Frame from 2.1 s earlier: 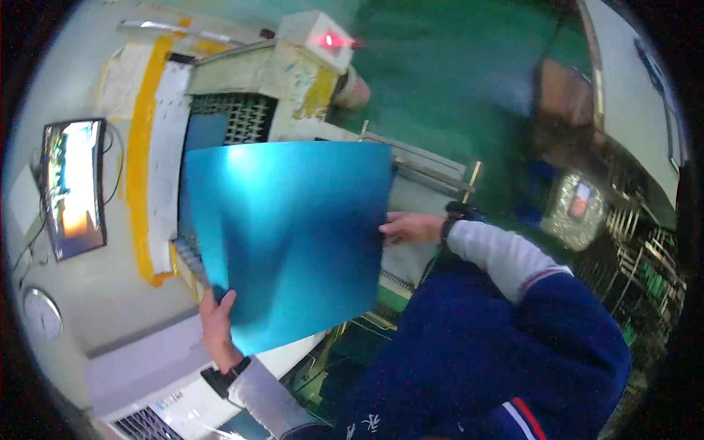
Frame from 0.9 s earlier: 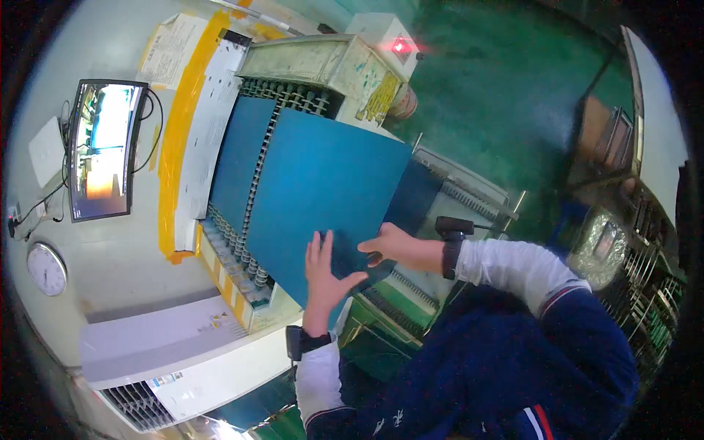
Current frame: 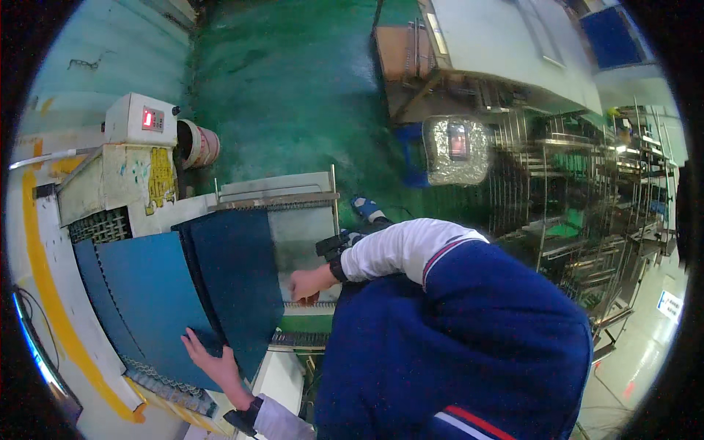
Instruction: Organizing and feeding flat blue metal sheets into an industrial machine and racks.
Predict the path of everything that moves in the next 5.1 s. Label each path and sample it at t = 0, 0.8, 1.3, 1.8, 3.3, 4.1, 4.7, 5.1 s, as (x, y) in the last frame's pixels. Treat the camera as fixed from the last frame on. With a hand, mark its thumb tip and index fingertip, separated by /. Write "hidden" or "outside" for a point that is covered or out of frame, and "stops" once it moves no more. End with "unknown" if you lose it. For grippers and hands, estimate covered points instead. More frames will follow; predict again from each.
blue metal sheet: (154, 302) (161, 301) (155, 258) (148, 299) (111, 348) (138, 315) (153, 323) (153, 323)
left hand: (222, 351)/(188, 330) (213, 347)/(180, 325) (202, 333)/(172, 310) (200, 341)/(170, 322) (197, 340)/(164, 323) (185, 344)/(158, 325) (225, 330)/(201, 324) (235, 330)/(211, 328)
right hand: (294, 302)/(297, 304) (328, 272)/(329, 267) (328, 252)/(329, 254) (334, 267)/(335, 267) (345, 264)/(347, 260) (340, 270)/(341, 265) stops

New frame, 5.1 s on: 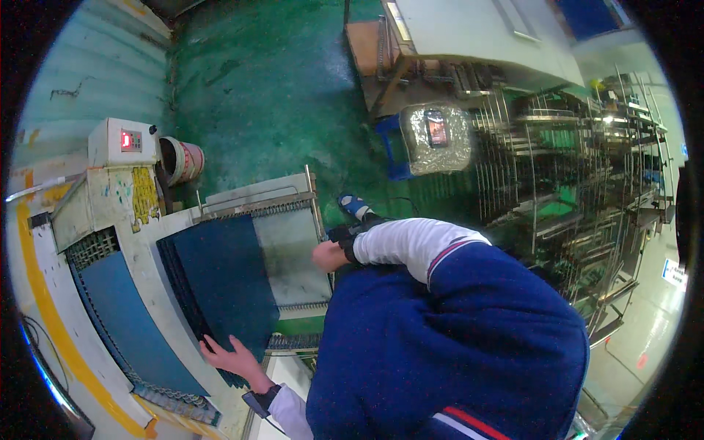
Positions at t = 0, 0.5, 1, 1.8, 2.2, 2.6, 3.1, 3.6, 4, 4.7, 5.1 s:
right hand: (329, 265)/(330, 263) (329, 270)/(328, 268) (322, 263)/(316, 259) (328, 248)/(326, 246) stops

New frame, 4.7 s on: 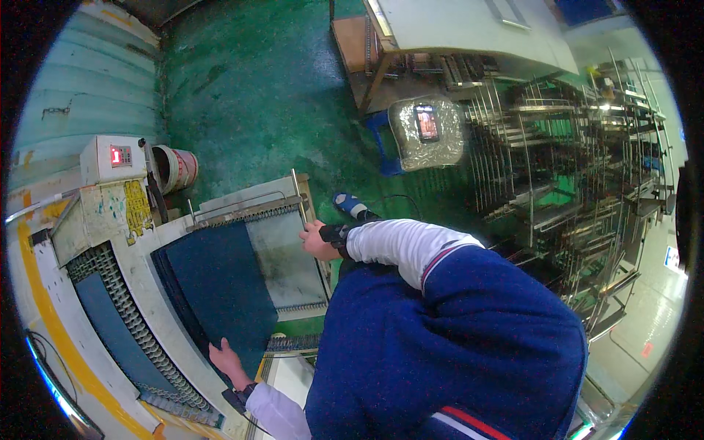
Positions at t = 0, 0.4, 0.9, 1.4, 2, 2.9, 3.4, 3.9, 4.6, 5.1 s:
blue metal sheet: (221, 290) (221, 290) (221, 290) (221, 290) (219, 291) (213, 303) (181, 340) (197, 328) (183, 315) (169, 323)
left hand: (224, 340)/(211, 342) (224, 340)/(211, 342) (224, 340)/(212, 342) (225, 341)/(213, 339) (225, 341)/(212, 342) (215, 356)/(202, 357) (195, 425)/(189, 423) (178, 399)/(171, 396) (168, 365)/(153, 362) (250, 353)/(211, 342)
right hand: (318, 252)/(315, 248) (318, 252)/(314, 248) (318, 251)/(314, 247) (317, 252)/(313, 249) (317, 252)/(313, 249) (320, 250)/(318, 249) (258, 294)/(250, 275) (265, 300)/(264, 300) (237, 323)/(240, 318) (225, 342)/(234, 337)

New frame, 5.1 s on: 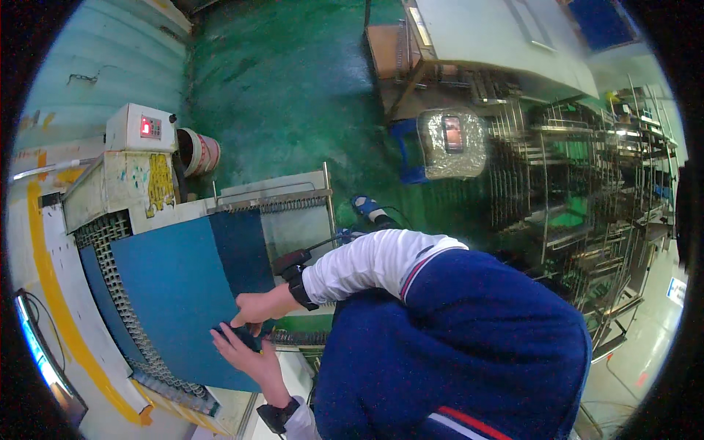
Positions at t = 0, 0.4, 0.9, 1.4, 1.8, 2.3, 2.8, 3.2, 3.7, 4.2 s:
blue metal sheet: (181, 299) (174, 304) (159, 316) (145, 305) (138, 296) (135, 297) (131, 295) (130, 302) (134, 316) (131, 309)
left hand: (261, 340)/(223, 324) (246, 345)/(214, 327) (226, 344)/(193, 328) (205, 341)/(181, 326) (195, 331)/(170, 321) (191, 334)/(167, 321) (188, 339)/(163, 320) (188, 338)/(165, 322) (187, 329)/(161, 321) (180, 326)/(158, 316)
right hand: (237, 327)/(246, 322) (269, 320)/(273, 318) (313, 267)/(320, 267) (322, 264)/(324, 260) (324, 264)/(324, 262) (323, 261)/(325, 259) (321, 261)/(326, 258) (322, 262)/(321, 261) (326, 256)/(329, 253) (332, 252)/(334, 249)

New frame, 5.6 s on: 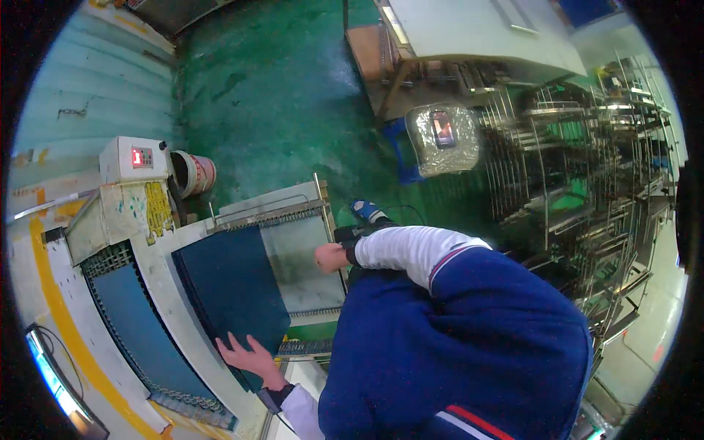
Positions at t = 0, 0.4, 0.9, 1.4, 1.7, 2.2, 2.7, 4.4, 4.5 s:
left hand: (246, 340)/(226, 336) (234, 339)/(218, 336) stops
right hand: (323, 273)/(325, 271) (328, 272)/(329, 268) (326, 262)/(327, 259) (338, 254)/(339, 254) (338, 254)/(341, 252) (333, 257)/(334, 255) stops

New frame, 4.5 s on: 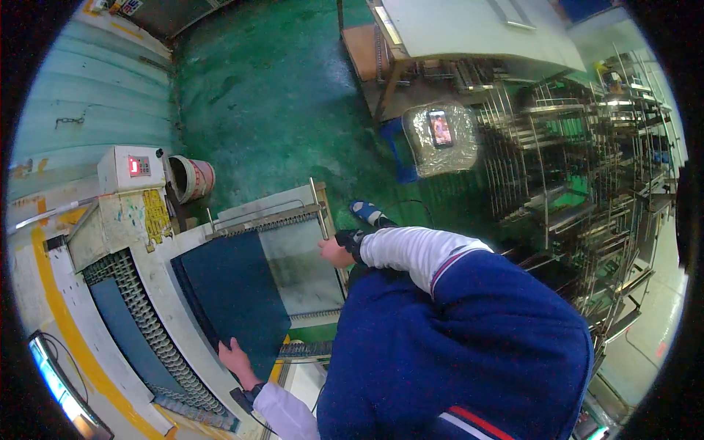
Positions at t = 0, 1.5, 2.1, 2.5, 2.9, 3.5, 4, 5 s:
blue metal sheet: (233, 297) (225, 313) (183, 356) (214, 340) (193, 330) (176, 328) (163, 333) (158, 334)
left hand: (232, 340)/(220, 340) (222, 359)/(209, 357) (190, 419)/(182, 413) (188, 381)/(183, 375) (163, 355)/(151, 356) (191, 362)/(176, 355) (234, 371)/(205, 357) (222, 369)/(195, 356)
right hand: (336, 257)/(333, 254) (332, 261)/(334, 258) (278, 287)/(276, 274) (280, 308)/(277, 306) (253, 334)/(258, 327) (221, 346)/(223, 336) (212, 352)/(220, 347) (330, 275)/(330, 270)

